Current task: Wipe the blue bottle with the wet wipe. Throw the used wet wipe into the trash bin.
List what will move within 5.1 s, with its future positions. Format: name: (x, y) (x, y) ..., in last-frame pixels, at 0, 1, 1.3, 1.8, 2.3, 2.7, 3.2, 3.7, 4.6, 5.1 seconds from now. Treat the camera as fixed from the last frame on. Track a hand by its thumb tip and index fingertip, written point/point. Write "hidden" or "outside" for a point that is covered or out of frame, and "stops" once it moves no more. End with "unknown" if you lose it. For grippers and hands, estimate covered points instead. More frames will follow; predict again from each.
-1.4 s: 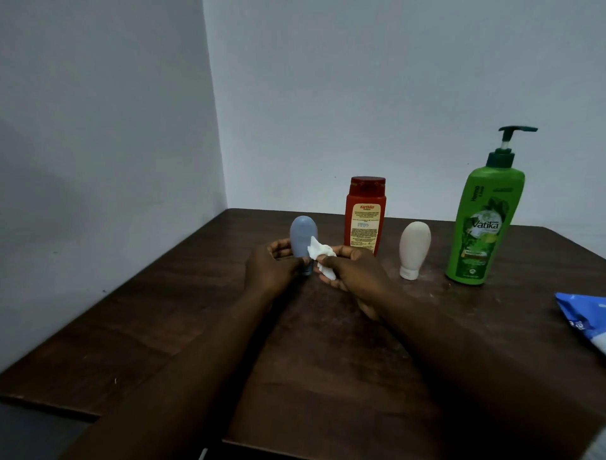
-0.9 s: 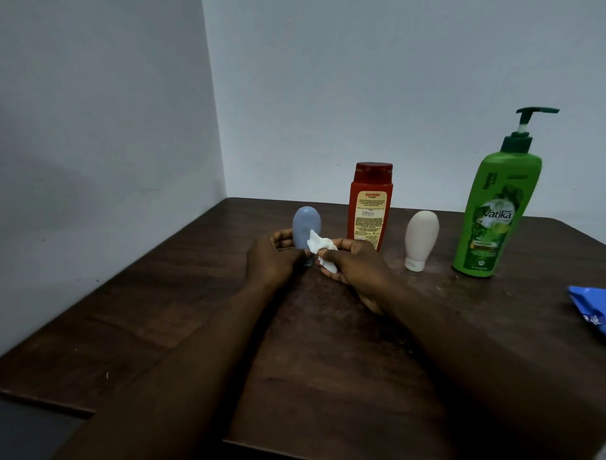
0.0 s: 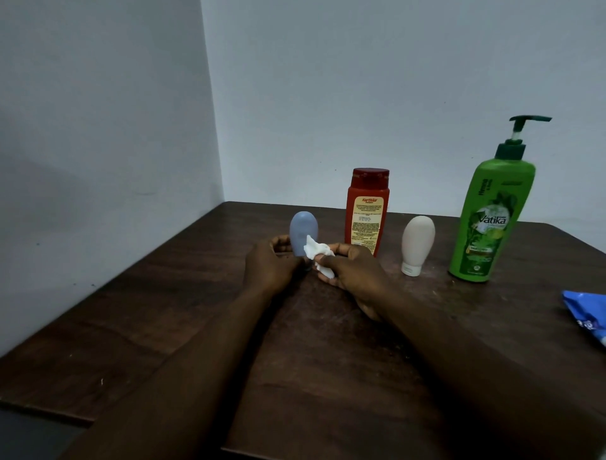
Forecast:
white wet wipe: (319, 254) (399, 294) (449, 345) (448, 343) (526, 383) outside outside outside hidden hidden
left hand: (310, 259)/(294, 238) (403, 292)/(389, 270) (447, 339)/(443, 305) (441, 360)/(418, 343) (503, 369)/(544, 359) outside outside outside outside outside
right hand: (316, 257)/(313, 251) (394, 296)/(393, 280) (449, 357)/(445, 322) (508, 341)/(499, 317) (559, 396)/(562, 379) outside outside outside outside outside

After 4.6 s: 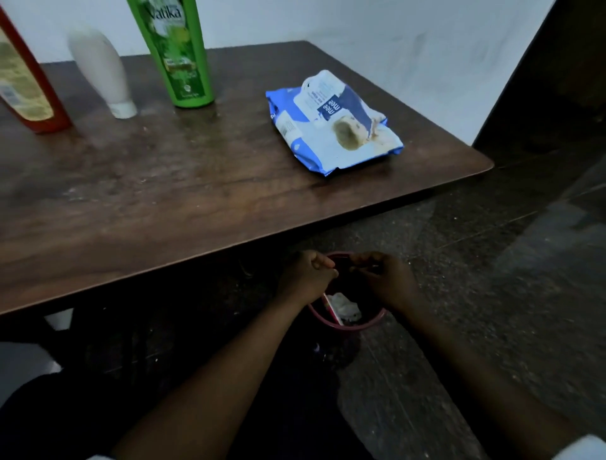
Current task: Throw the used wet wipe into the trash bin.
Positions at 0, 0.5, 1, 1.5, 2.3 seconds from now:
left hand: (336, 272)/(334, 269) (308, 288)/(308, 293) (112, 310)/(114, 315) (40, 170)/(31, 160) (56, 171)/(43, 170)
right hand: (355, 269)/(352, 262) (321, 288)/(309, 285) (110, 262)/(118, 260) (103, 157)/(119, 145) (105, 159)/(127, 153)

